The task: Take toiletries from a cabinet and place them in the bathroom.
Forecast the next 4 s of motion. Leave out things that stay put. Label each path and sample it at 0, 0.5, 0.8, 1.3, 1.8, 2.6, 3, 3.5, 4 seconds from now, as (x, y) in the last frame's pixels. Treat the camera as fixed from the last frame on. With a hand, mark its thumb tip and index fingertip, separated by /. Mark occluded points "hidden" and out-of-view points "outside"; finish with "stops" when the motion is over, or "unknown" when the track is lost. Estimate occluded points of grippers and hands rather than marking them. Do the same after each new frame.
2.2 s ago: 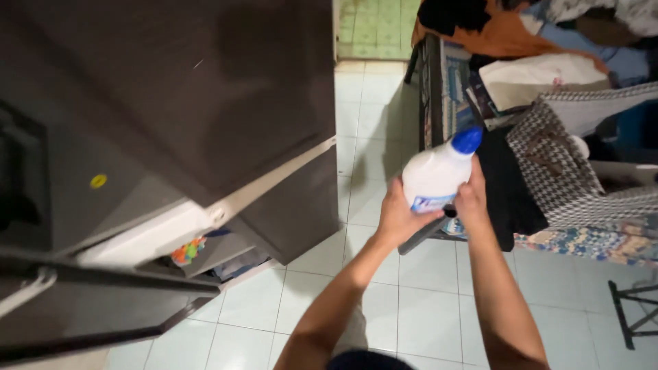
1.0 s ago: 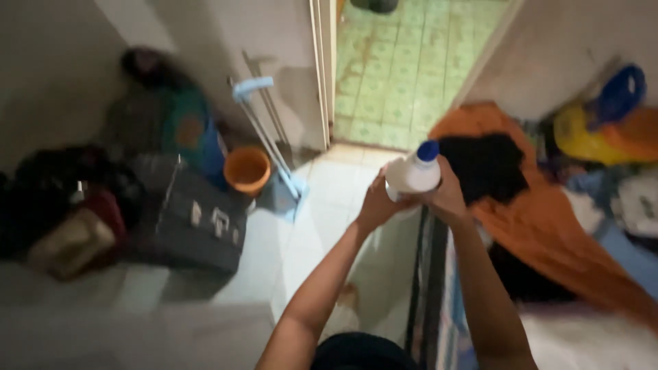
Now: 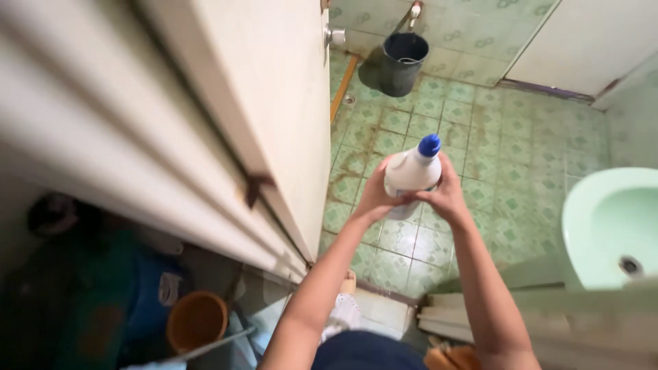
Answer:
white cleaner bottle with blue cap: (412, 175) (425, 42) outside outside outside outside outside outside outside
left hand: (417, 201)/(405, 156) (423, 69)/(411, 38) (412, 20)/outside outside outside outside (142, 9)/(126, 7) (144, 4)/outside outside
right hand: (407, 196)/(423, 150) (417, 65)/(433, 30) (405, 15)/outside outside outside outside outside outside outside

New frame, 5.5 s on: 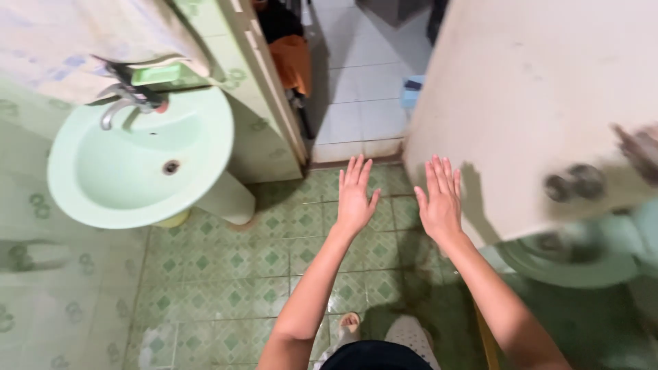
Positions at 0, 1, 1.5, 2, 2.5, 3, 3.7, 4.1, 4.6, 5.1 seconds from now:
left hand: (378, 191)/(368, 159) (332, 4)/outside outside outside outside outside outside outside outside outside
right hand: (418, 187)/(429, 161) outside outside outside outside outside outside outside outside outside

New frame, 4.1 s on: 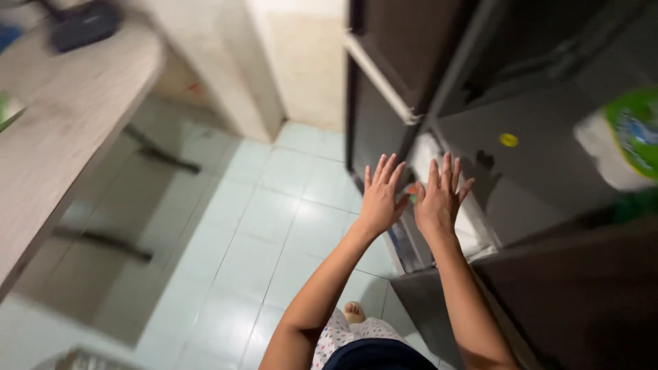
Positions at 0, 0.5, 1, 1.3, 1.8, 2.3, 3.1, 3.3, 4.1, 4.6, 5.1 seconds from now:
green soap box: (635, 209) (635, 209) (635, 209) (635, 209) (655, 220) (633, 235) outside outside outside outside outside
pale blue soap bar: hidden hidden hidden hidden hidden (640, 239) outside outside outside outside hidden
dark brown cabinet door with pale trim: (576, 298) (576, 298) (576, 298) (576, 298) (576, 298) (576, 298) outside outside outside (632, 229) (632, 229)
left hand: (409, 196)/(402, 163) (476, 214)/(499, 186) (511, 246)/(538, 227) (552, 239)/(590, 207) (650, 234)/outside (618, 255)/(655, 228) outside outside outside outside outside
right hand: (418, 184)/(434, 161) (520, 212)/(572, 214) (514, 239)/(566, 255) (587, 243)/(657, 263) (644, 233)/outside (631, 286)/outside outside outside outside outside outside

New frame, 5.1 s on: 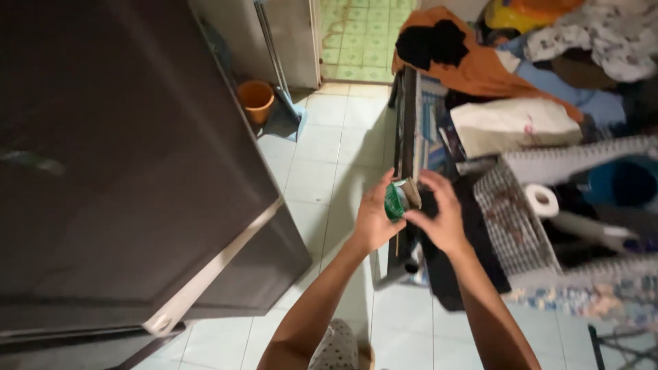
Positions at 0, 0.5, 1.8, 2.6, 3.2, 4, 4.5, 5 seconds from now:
green soap box: (401, 199) (406, 76) outside outside outside outside outside outside
left hand: (405, 220)/(390, 169) (407, 105)/(402, 60) outside outside outside outside outside outside
right hand: (409, 206)/(425, 173) (400, 95)/(410, 66) outside outside outside outside outside outside

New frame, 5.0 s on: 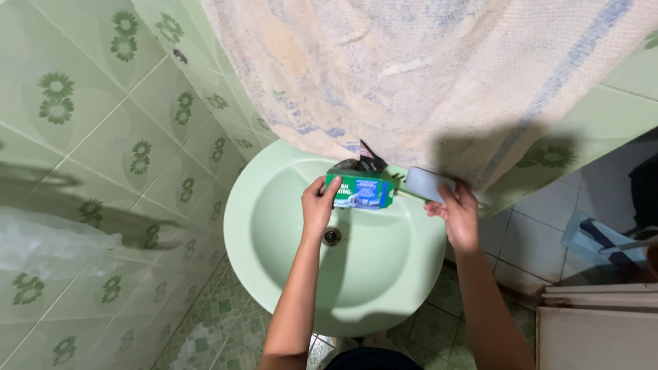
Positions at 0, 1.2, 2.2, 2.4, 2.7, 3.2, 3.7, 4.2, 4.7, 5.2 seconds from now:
green soap box: (361, 192) (369, 202) (206, 176) (209, 174) (217, 178) hidden hidden hidden hidden hidden
pale blue soap bar: (429, 185) (407, 182) hidden hidden hidden (407, 182) (407, 182) (407, 182) hidden hidden
left hand: (339, 178)/(340, 182) (350, 188)/(350, 189) (201, 199)/(192, 194) (206, 203)/(195, 193) (210, 206)/(199, 195) (224, 201)/(211, 182) (424, 270)/(426, 244) (610, 243)/(623, 212) outside outside
right hand: (444, 185)/(441, 183) (423, 195)/(423, 183) (215, 181)/(206, 153) (213, 176)/(203, 153) (224, 173)/(220, 149) (261, 198)/(258, 175) (464, 276)/(479, 253) (623, 256)/(647, 239) outside outside

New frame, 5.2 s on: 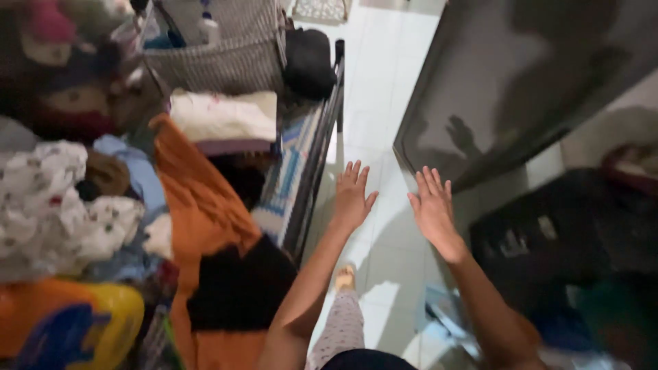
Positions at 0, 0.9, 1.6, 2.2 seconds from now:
left hand: (376, 193)/(367, 167) (377, 6)/outside outside outside
right hand: (410, 194)/(419, 173) outside outside outside

